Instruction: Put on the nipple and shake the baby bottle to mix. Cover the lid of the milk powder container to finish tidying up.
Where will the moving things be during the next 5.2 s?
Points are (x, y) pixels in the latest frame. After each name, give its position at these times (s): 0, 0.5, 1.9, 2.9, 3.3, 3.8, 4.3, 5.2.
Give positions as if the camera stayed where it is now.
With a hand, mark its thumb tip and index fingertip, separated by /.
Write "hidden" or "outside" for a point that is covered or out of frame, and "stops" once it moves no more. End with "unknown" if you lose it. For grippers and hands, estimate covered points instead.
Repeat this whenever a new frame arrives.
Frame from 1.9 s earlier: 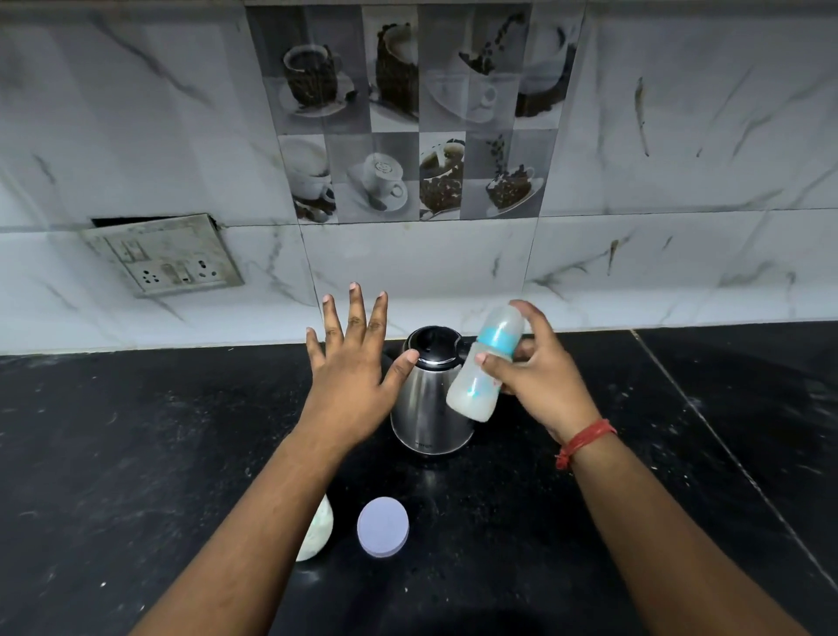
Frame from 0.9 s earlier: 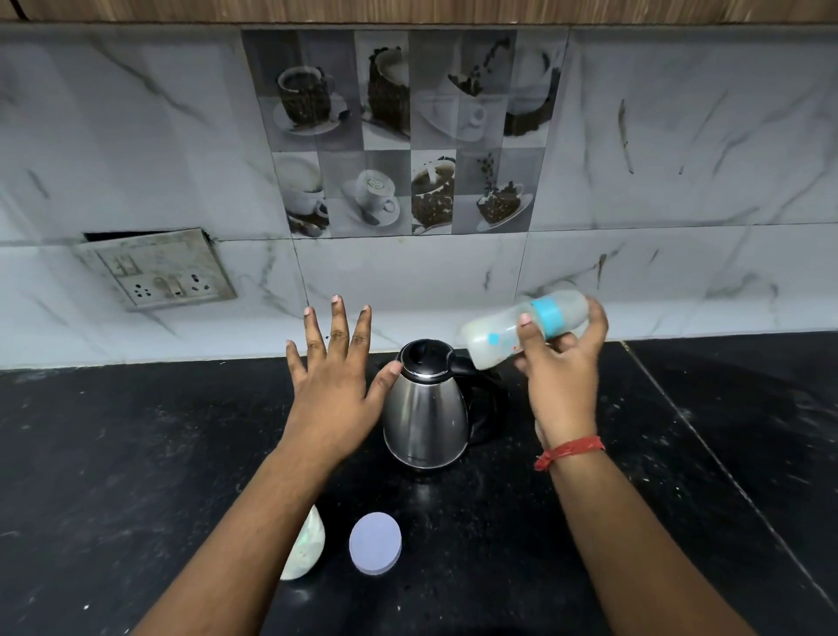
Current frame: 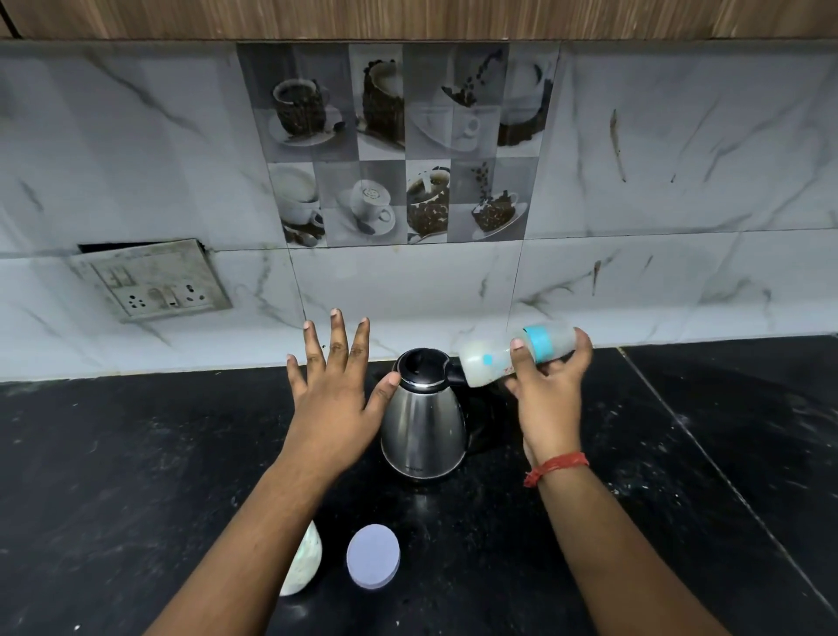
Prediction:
baby bottle with blue collar: (517, 354) (499, 355) (484, 359) (522, 331) (480, 360) (455, 384) (459, 394) (484, 507)
left hand: (395, 373)/(362, 317) (390, 373)/(357, 319) (396, 378)/(366, 324) (384, 371)/(354, 315) (386, 370)/(357, 314) (389, 374)/(358, 320) (391, 386)/(361, 329) (426, 523)/(404, 460)
right hand: (510, 348)/(558, 325) (498, 349)/(542, 311) (476, 354)/(510, 303) (514, 332)/(567, 303) (480, 356)/(521, 306) (455, 384)/(485, 333) (459, 392)/(491, 339) (476, 526)/(487, 475)

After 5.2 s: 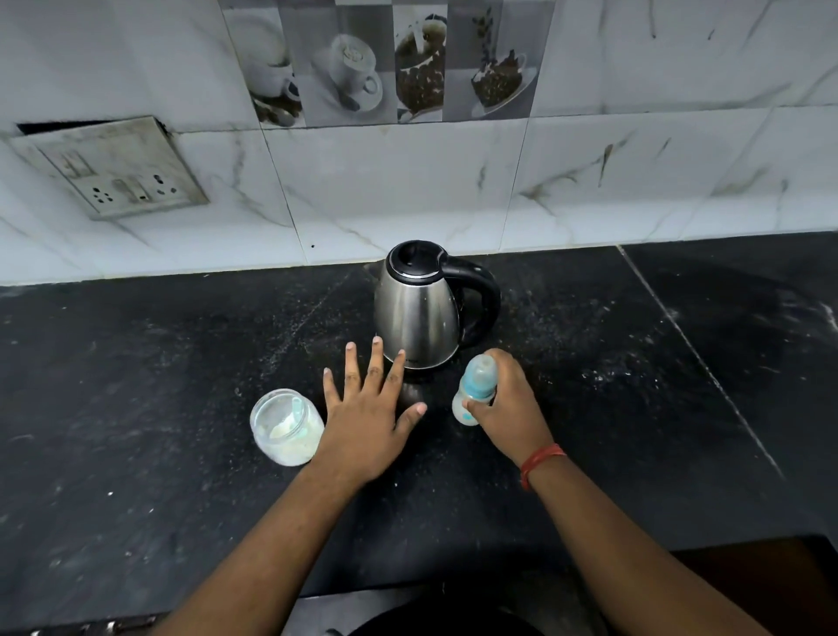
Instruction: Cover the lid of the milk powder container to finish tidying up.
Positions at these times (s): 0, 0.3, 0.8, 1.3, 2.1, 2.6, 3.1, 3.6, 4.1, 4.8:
baby bottle with blue collar: (475, 389) (473, 398) (456, 410) stops
clear milk powder jar: (287, 428) (287, 428) (287, 428) (287, 428) (279, 427) (282, 420) (334, 421) (364, 430) (367, 424) (372, 426)
round lavender lid: (371, 430) (371, 430) (371, 430) (354, 433) (367, 440) (385, 440) (379, 397) (388, 409) (388, 403) (393, 397)
left hand: (421, 402)/(399, 349) (424, 412)/(401, 358) (386, 407)/(363, 352) (302, 419)/(254, 358) (310, 458)/(245, 402) (318, 437)/(275, 398) (367, 446)/(323, 382) (398, 450)/(364, 371) (400, 448)/(369, 366) (408, 451)/(383, 365)
right hand: (468, 406)/(479, 362) (463, 418)/(485, 366) (428, 385)/(454, 337) (344, 442)/(352, 396) (364, 460)/(370, 410) (376, 458)/(390, 406) (366, 413)/(386, 349) (384, 430)/(376, 342) (371, 396)/(396, 337) (372, 422)/(395, 356)

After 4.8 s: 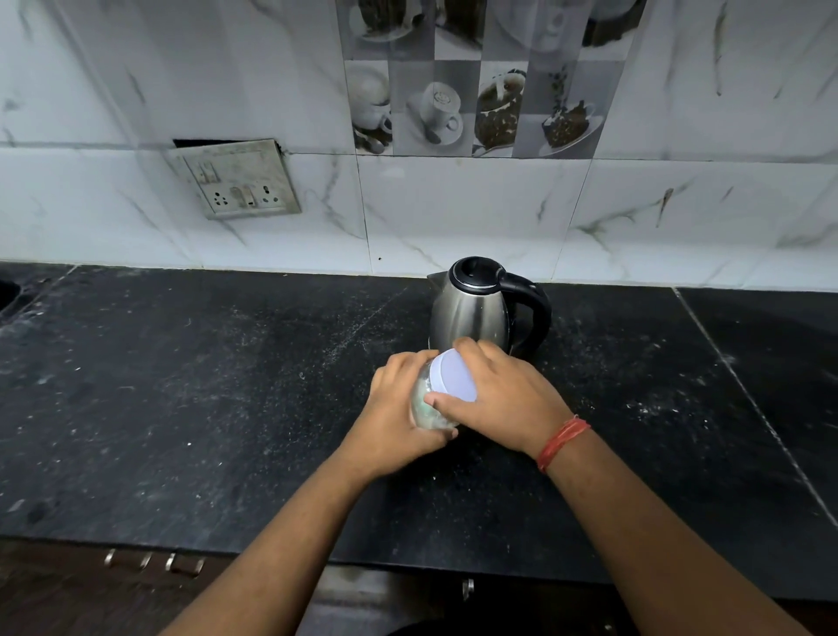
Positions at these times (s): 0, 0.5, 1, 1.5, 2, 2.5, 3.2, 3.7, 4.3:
clear milk powder jar: (431, 400) (438, 376) (431, 383) (431, 349) (440, 337) (438, 340) (436, 356) (421, 343) (407, 397)
round lavender lid: (453, 376) (455, 351) (451, 345) (451, 327) (462, 320) (464, 323) (451, 332) (432, 323) (408, 383)
left hand: (456, 433)/(443, 354) (465, 410)/(452, 335) (443, 400)/(454, 346) (454, 383)/(438, 317) (465, 377)/(449, 305) (463, 382)/(452, 305) (452, 392)/(453, 325) (447, 373)/(420, 314) (423, 423)/(404, 375)
right hand: (430, 398)/(454, 349) (432, 363)/(450, 321) (432, 372)/(420, 317) (445, 347)/(468, 343) (438, 310)/(464, 320) (449, 344)/(441, 297) (430, 337)/(440, 309) (427, 333)/(442, 302) (434, 411)/(419, 377)

